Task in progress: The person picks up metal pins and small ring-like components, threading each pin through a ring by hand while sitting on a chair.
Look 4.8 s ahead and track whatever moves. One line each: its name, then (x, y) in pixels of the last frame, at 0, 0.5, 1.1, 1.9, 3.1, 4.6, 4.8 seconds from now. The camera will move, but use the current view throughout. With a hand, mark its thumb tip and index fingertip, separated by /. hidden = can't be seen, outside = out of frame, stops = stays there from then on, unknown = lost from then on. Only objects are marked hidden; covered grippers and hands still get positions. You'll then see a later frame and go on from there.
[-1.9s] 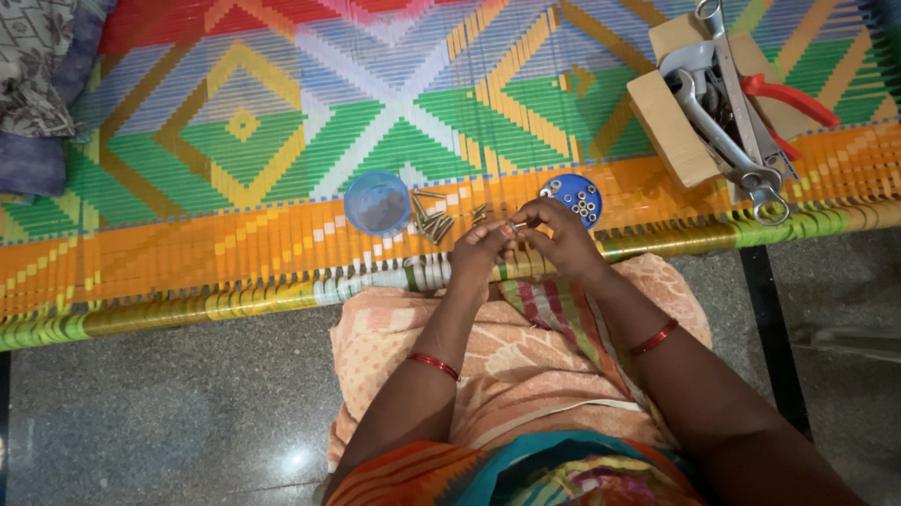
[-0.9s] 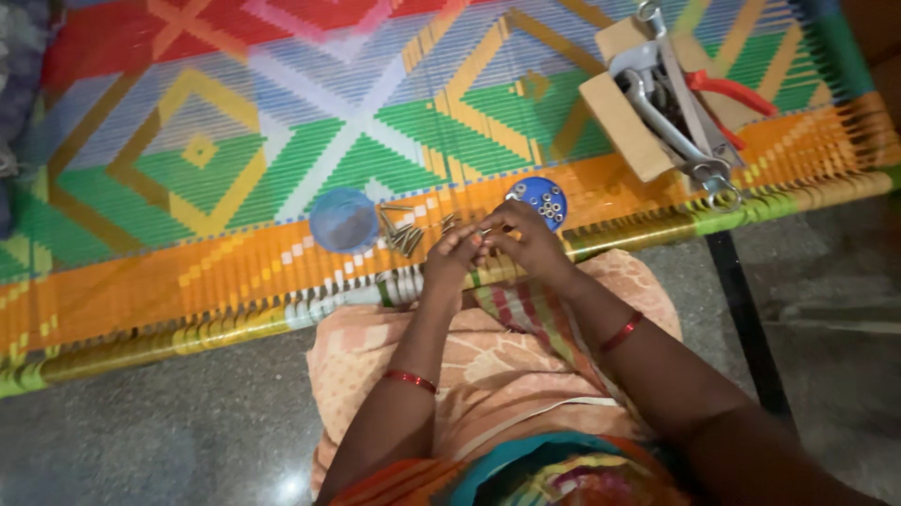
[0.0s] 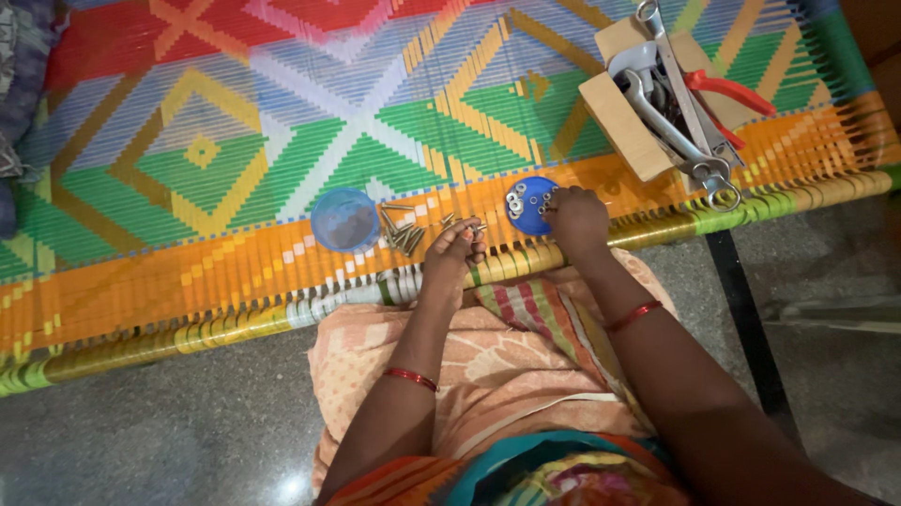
small metal nut: (546, 208) (545, 203) (475, 231) (484, 233) stops
right hand: (545, 217)/(555, 207) (538, 213)/(547, 209) (485, 233)/(478, 223) (488, 236)/(482, 226) stops

